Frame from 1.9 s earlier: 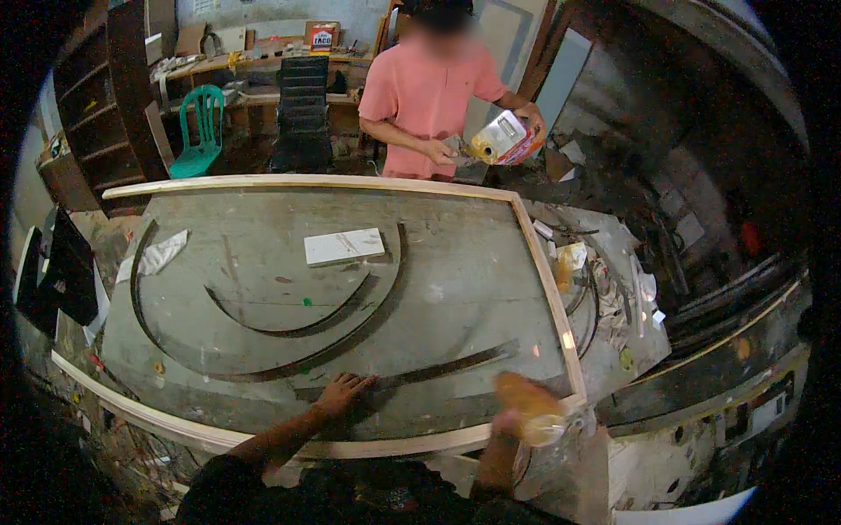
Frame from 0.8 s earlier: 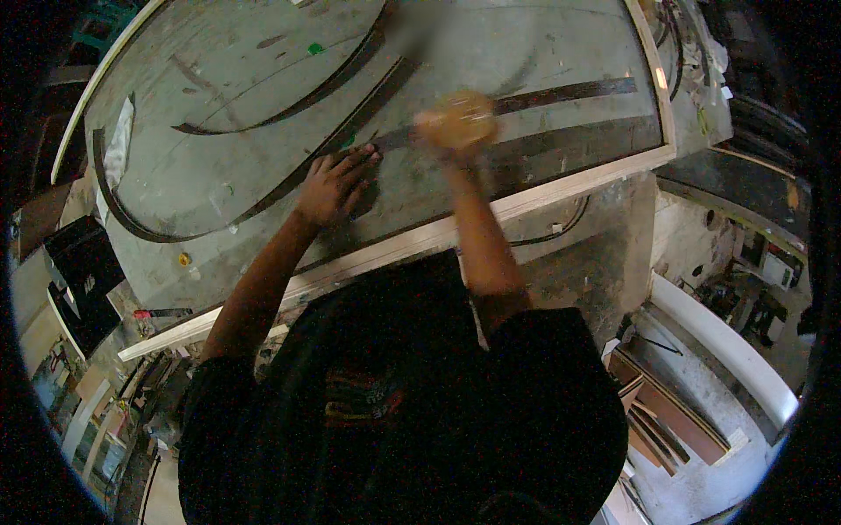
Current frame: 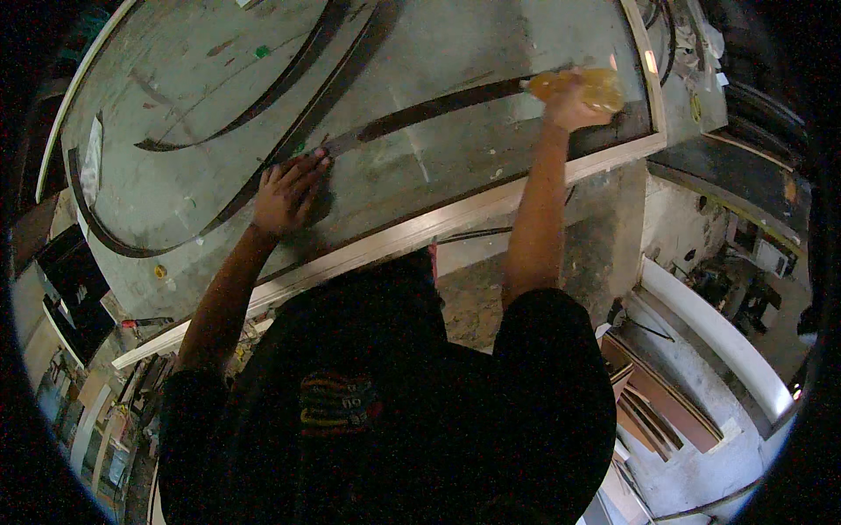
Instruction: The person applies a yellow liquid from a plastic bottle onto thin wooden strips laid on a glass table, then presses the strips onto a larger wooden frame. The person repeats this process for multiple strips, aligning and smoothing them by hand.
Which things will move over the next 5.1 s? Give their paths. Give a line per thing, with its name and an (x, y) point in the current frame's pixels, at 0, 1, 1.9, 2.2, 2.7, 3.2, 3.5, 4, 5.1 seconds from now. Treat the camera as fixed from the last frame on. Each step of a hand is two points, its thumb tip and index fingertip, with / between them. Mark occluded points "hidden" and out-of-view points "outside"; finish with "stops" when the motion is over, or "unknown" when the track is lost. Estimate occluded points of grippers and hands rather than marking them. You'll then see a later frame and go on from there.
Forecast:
plastic bottle of yellow glue: (578, 89) (578, 140) (576, 127) stops
thin brown veneer strip: (453, 102) (453, 102) (368, 124) (274, 111) (202, 355) (145, 436) (125, 435) (112, 391) (109, 342)
left hand: (309, 192)/(326, 161) (307, 188)/(306, 150) (274, 261)/(260, 244) (305, 314)/(285, 305) (247, 383)/(226, 377) (163, 428)/(151, 434) (132, 403)/(128, 393) (107, 374)/(110, 363) (118, 343)/(113, 337)
right hand: (576, 71)/(590, 72) (591, 123)/(571, 112) (460, 145)/(434, 133) (265, 261)/(262, 185) (151, 380)/(125, 347) (118, 416)/(112, 415) (106, 416)/(110, 421) (135, 378)/(108, 375) (123, 345)/(121, 332)

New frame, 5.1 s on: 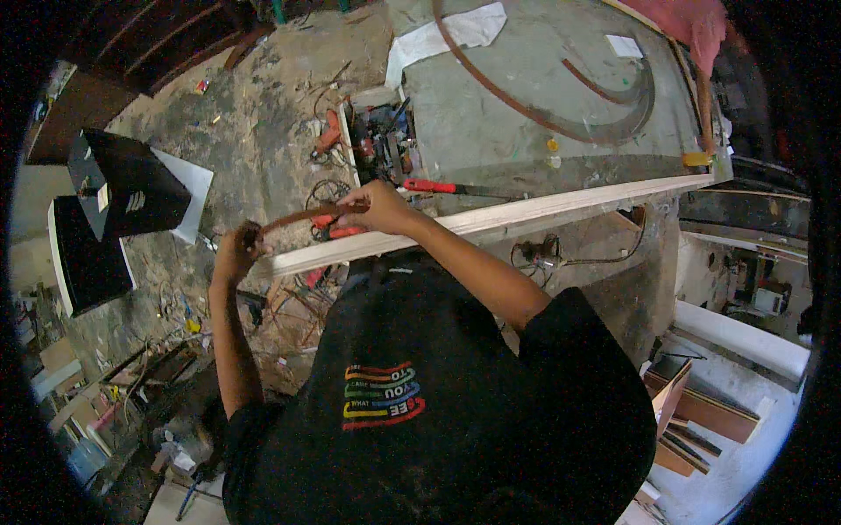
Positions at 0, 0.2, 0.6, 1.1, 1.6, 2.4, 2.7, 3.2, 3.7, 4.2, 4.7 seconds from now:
thin brown veneer strip: (300, 217) (308, 232) (315, 231) (321, 234) (323, 237) (329, 236) (336, 229) (334, 227) (339, 234) (347, 220) (352, 220)
left hand: (263, 250)/(258, 236) (261, 258)/(254, 249) (266, 262)/(254, 259) (272, 266)/(258, 258) (273, 268)/(260, 259) (276, 268)/(259, 258) (277, 267)/(258, 257) (277, 268)/(260, 259) (274, 267)/(260, 260) (285, 265)/(261, 262) (296, 258)/(286, 254)
right hand: (342, 230)/(339, 213) (356, 235)/(355, 217) (367, 238)/(369, 228) (380, 235)/(388, 224) (386, 236)/(391, 223) (396, 241)/(395, 209) (397, 240)/(401, 210) (396, 241)/(421, 220) (400, 244)/(407, 220) (398, 242)/(413, 220) (401, 243)/(401, 218)

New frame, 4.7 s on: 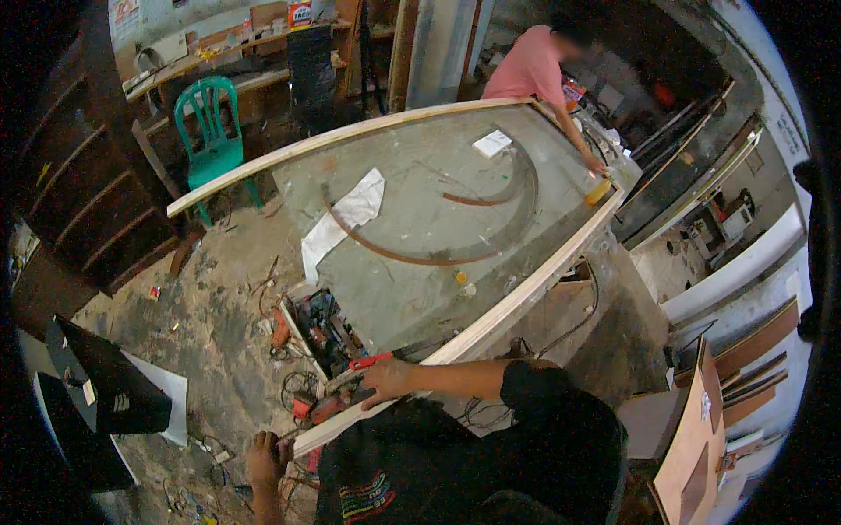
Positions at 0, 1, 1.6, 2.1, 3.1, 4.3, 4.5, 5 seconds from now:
thin brown veneer strip: (319, 404) (324, 416) (327, 417) (328, 416) (331, 420) (341, 414) stops
left hand: (284, 445)/(275, 443) (290, 440)/(276, 443) (329, 436)/(307, 420) (328, 424)/(320, 419) (324, 433)/(316, 427) (327, 429)/(328, 419) (326, 430)/(328, 419) (329, 436)/(330, 421)
right hand: (366, 411)/(360, 390) (367, 423)/(357, 394) (369, 420)/(356, 396) (385, 398)/(384, 378) (396, 398)/(397, 380) (393, 400)/(393, 385) (392, 399)/(392, 384) (399, 399)/(393, 383)

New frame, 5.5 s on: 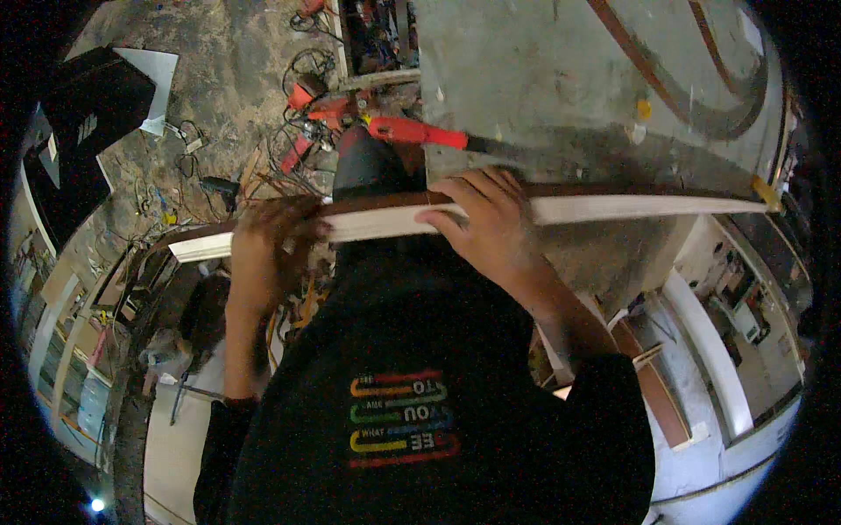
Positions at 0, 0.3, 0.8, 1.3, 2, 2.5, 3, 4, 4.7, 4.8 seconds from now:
thin brown veneer strip: (309, 209) (289, 220) (301, 212) (301, 211) (298, 217) (274, 214) (264, 207) (246, 208) (281, 204) (281, 204)
left hand: (315, 231)/(319, 203) (391, 231)/(398, 199) (384, 228)/(396, 207) (389, 231)/(399, 206) (390, 232)/(404, 200) (387, 211)/(386, 188) (235, 231)/(212, 204) (197, 235)/(190, 216) (219, 251)/(200, 210) (233, 246)/(218, 208)
right hand: (431, 216)/(443, 188) (447, 224)/(459, 204) (448, 231)/(450, 219) (453, 228)/(452, 221) (455, 221)/(448, 212) (413, 223)/(407, 178) (394, 217)/(385, 167) (376, 220)/(368, 176) (439, 216)/(442, 162) (433, 216)/(432, 163)

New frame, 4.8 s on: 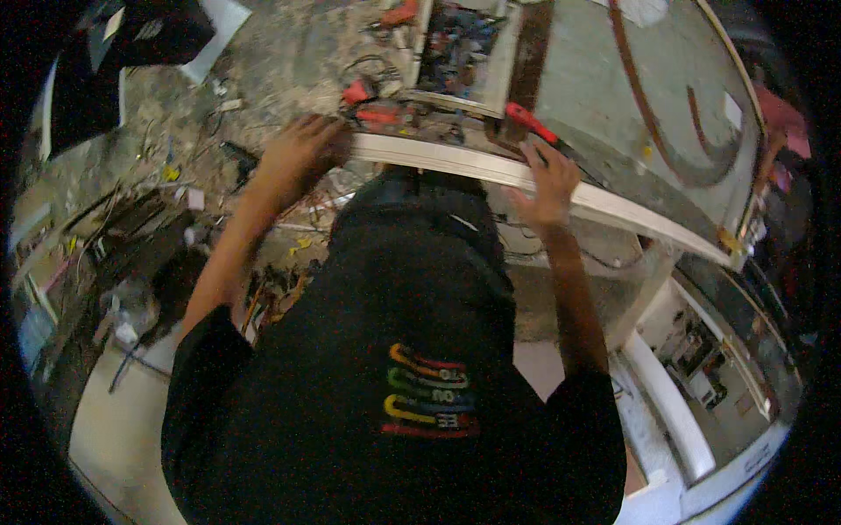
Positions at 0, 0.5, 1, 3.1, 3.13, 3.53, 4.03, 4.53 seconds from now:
thin brown veneer strip: (401, 138) (396, 126) (405, 131) (380, 140) (380, 144) (400, 150) (402, 144) (417, 148)
left hand: (330, 160)/(341, 117) (352, 144)/(360, 109) (385, 152)/(391, 124) (473, 182)/(489, 154) (480, 183)/(495, 157) (506, 184)/(514, 160) (507, 177)/(507, 157) (501, 181)/(507, 157)
right hand: (507, 189)/(525, 146) (425, 167)/(433, 128) (419, 160)/(421, 125) (513, 194)/(526, 162) (514, 195)/(526, 164) (515, 195)/(524, 166) (518, 179)/(514, 156) (516, 183)/(522, 165)

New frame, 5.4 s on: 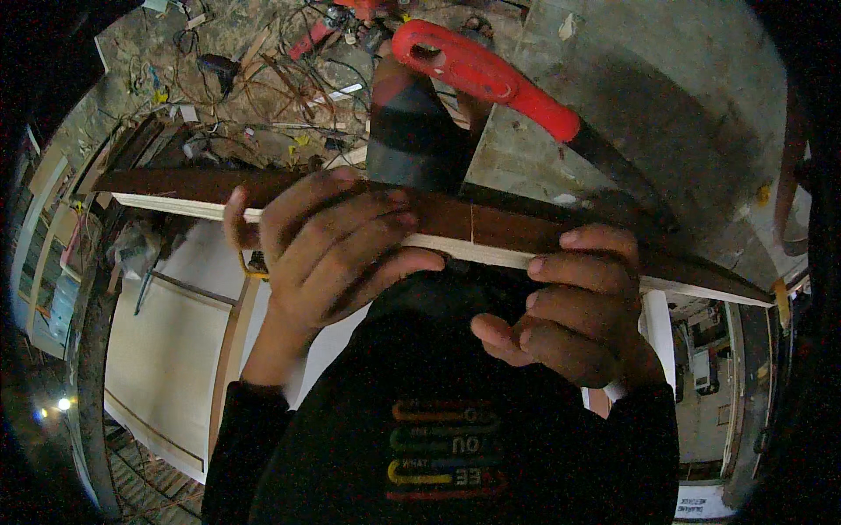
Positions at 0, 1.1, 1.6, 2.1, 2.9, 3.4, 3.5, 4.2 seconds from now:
thin brown veneer strip: (260, 185) (228, 154) (223, 165) (252, 138) (240, 132) (255, 101) (270, 92) (352, 78)
left hand: (427, 261)/(399, 217) (453, 176)/(460, 108) (346, 160)/(334, 91) (157, 151)/(149, 138) (143, 155)/(136, 137) (146, 119)/(139, 95) (137, 121)/(127, 90) (345, 121)/(348, 87)
right hand: (468, 320)/(519, 336) (516, 206)/(535, 167) (504, 205)/(529, 155) (506, 182)/(534, 137) (506, 184)/(530, 144) (522, 172)/(544, 132) (498, 166)/(501, 133) (495, 104)/(514, 84)

